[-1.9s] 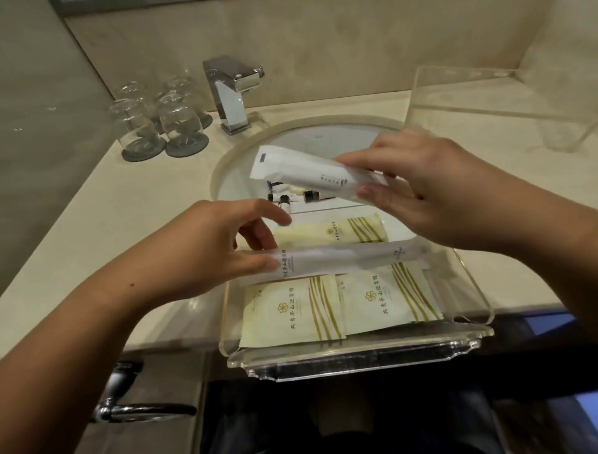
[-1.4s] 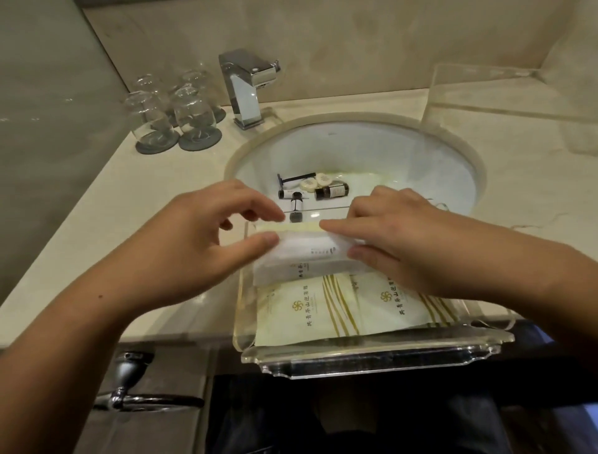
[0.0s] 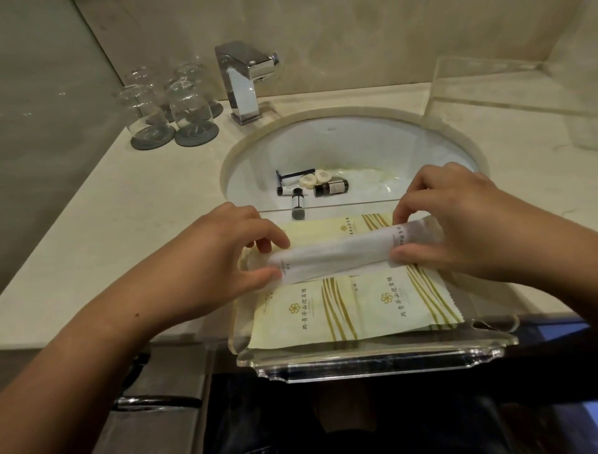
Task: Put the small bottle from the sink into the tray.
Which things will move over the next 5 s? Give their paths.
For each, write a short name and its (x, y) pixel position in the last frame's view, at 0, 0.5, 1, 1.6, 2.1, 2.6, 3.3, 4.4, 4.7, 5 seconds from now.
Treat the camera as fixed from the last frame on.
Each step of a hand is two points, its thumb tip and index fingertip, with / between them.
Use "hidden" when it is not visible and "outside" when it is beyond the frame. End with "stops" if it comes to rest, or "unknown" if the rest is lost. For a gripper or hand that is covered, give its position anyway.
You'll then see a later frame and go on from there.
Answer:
long white dental kit packet: (348, 253) (403, 153) (392, 141) (423, 146) (363, 229) (353, 264) (353, 264) hidden hidden hidden
long white dental kit packet: hidden (350, 260) (351, 262) (311, 183) (312, 105) (338, 105) (382, 211) (345, 260) (351, 258) (351, 258)
left hand: (282, 276)/(291, 253) (287, 280)/(289, 257) (291, 281)/(290, 259) (272, 162)/(275, 133) (293, 35)/(278, 12) (365, 1)/(344, 29) (336, 239)/(345, 203) (302, 284)/(306, 267) (338, 346)/(338, 299) (336, 338)/(333, 297)
right hand: (394, 259)/(390, 230) (459, 141)/(454, 123) (455, 101)/(441, 98) (487, 99)/(478, 92) (417, 203)/(413, 194) (397, 232)/(402, 228) (429, 198)/(413, 160) (385, 270)/(363, 255) (376, 315)/(355, 280) (384, 337)/(366, 302)

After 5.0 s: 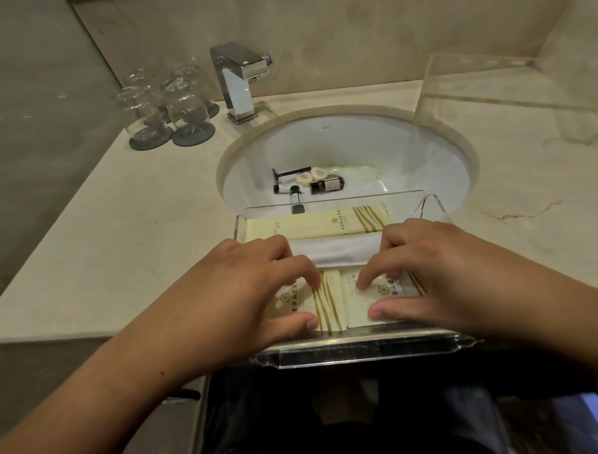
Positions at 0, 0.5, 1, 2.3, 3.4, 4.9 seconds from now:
small dark bottle with white label: (296, 198) (296, 198) (296, 198) (305, 205) (292, 178) (279, 321)
small dark bottle with beige label: (327, 185) (327, 185) (327, 185) (339, 197) (358, 173) (363, 315)
left hand: (324, 325)/(323, 287) (312, 256)/(315, 230) (285, 171)/(290, 163) (299, 209)/(298, 201) (286, 193)/(290, 172) (270, 338)/(277, 313)
right hand: (370, 323)/(354, 292) (366, 234)/(356, 229) (351, 150)/(346, 151) (341, 199)/(330, 193) (346, 186)/(342, 165) (335, 335)/(328, 311)

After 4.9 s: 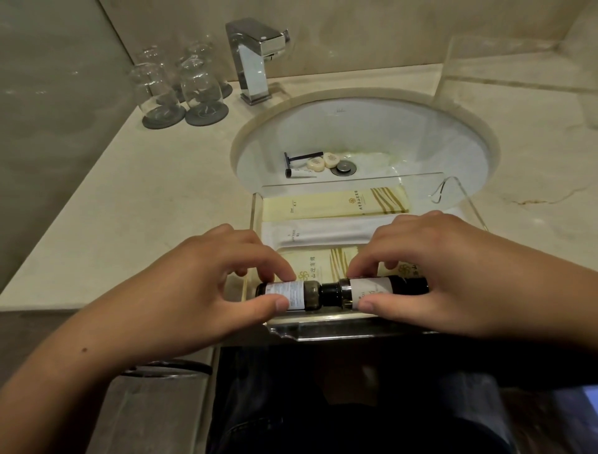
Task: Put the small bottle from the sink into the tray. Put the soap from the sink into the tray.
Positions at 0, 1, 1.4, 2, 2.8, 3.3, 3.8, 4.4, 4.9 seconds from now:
small heart-shaped soap: (316, 164) (316, 164) (316, 164) (316, 164) (319, 170) (318, 173) (317, 165) (324, 134) (373, 145)
small heart-shaped soap: (331, 160) (331, 160) (331, 160) (333, 159) (331, 160) (329, 162) (330, 161) (345, 131) (421, 157)
left hand: (292, 309)/(298, 286) (292, 152)/(298, 154) (302, 157)/(300, 152) (315, 166)/(318, 154) (318, 173)/(318, 161) (319, 179)/(309, 169) (321, 172)/(310, 164) (326, 134)/(324, 137) (381, 142)/(380, 151)
right hand: (358, 306)/(348, 286) (368, 139)/(363, 144) (347, 149)/(345, 151) (333, 174)/(329, 159) (328, 170)/(333, 155) (327, 165)/(334, 156) (327, 166)/(331, 155) (345, 135)/(332, 123) (418, 178)/(423, 142)

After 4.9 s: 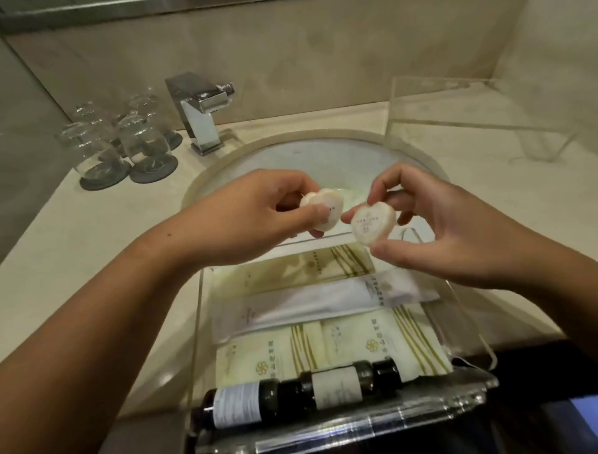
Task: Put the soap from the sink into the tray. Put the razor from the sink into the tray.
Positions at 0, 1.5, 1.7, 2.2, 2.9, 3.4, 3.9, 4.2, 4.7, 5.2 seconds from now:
small heart-shaped soap: (322, 208) (418, 303) stops
small heart-shaped soap: (373, 223) (445, 346) (441, 344) (436, 341) (442, 343) stops
blue disposable razor: (276, 203) (276, 203) (276, 203) (276, 203) (276, 203) (276, 203) (281, 208) (280, 212) (290, 213) (295, 175)
small white tube with black cap: (264, 221) (264, 221) (264, 221) (264, 221) (264, 221) (264, 221) (264, 221) (265, 225) (265, 234) (268, 197)
left hand: (330, 208)/(330, 215) (438, 295)/(418, 285) (433, 328)/(428, 282) (422, 325)/(425, 285) (336, 228)/(342, 209) (258, 217)/(259, 207) (265, 222)/(266, 211) (260, 235)/(265, 218) (252, 239)/(255, 228) (259, 202)/(259, 195)
right hand: (371, 249)/(371, 209) (461, 370)/(440, 323) (447, 367)/(445, 332) (428, 360)/(448, 336) (390, 236)/(390, 218) (312, 194)/(310, 193) (290, 214)/(281, 204) (284, 218)/(277, 207) (292, 209)/(289, 206) (309, 178)/(303, 178)

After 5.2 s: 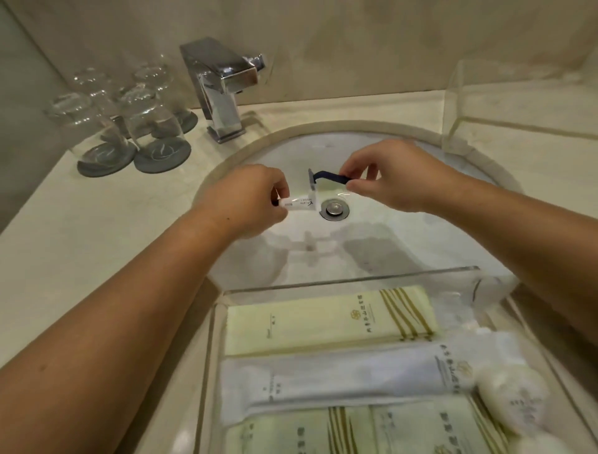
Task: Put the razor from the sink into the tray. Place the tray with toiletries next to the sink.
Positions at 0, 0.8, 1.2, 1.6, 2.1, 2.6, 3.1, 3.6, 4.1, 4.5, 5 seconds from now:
blue disposable razor: (329, 177) (287, 430) (278, 446) outside outside (287, 436) (286, 378) (286, 379) (294, 356) (567, 131) (567, 131)
small white tube with black cap: (295, 203) (258, 304) (245, 374) outside outside outside stops
clear acrylic tray: (378, 379) (378, 379) (378, 379) (378, 379) (378, 379) (378, 379) (378, 379) (378, 379) (378, 379) (378, 379) (363, 359)
left hand: (284, 207)/(285, 199) (220, 297)/(230, 291) (189, 365)/(196, 367) (243, 447)/(230, 452) outside outside outside/(256, 431) outside outside/(223, 420) outside outside
right hand: (349, 184)/(340, 183) (332, 436)/(312, 428) outside/(297, 450) outside outside outside (315, 451)/(288, 440) outside outside outside/(490, 407) outside/(531, 416)

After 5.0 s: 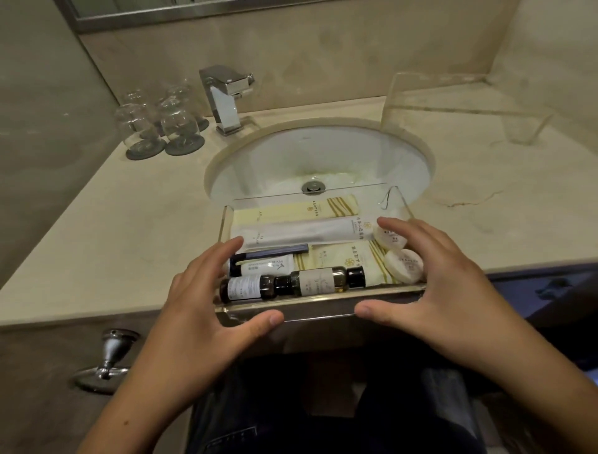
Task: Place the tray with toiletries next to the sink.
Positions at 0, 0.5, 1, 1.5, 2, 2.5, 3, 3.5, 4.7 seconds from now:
clear acrylic tray: (318, 253) (414, 195) (443, 158) (457, 149) (459, 140) (458, 125) stops
left hand: (280, 333)/(252, 238) (370, 234)/(351, 161) (403, 179)/(392, 128) (420, 166)/(407, 119) (423, 157)/(409, 113) (427, 139)/(414, 108) (424, 129)/(411, 101) (414, 141)/(412, 127) (412, 146)/(412, 133)
right hand: (360, 320)/(374, 217) (443, 244)/(479, 169) (464, 188)/(508, 132) (479, 177)/(521, 125) (482, 164)/(521, 114) (481, 146)/(502, 116) (488, 138)/(521, 118) (507, 150)/(528, 115) (490, 157)/(519, 131)

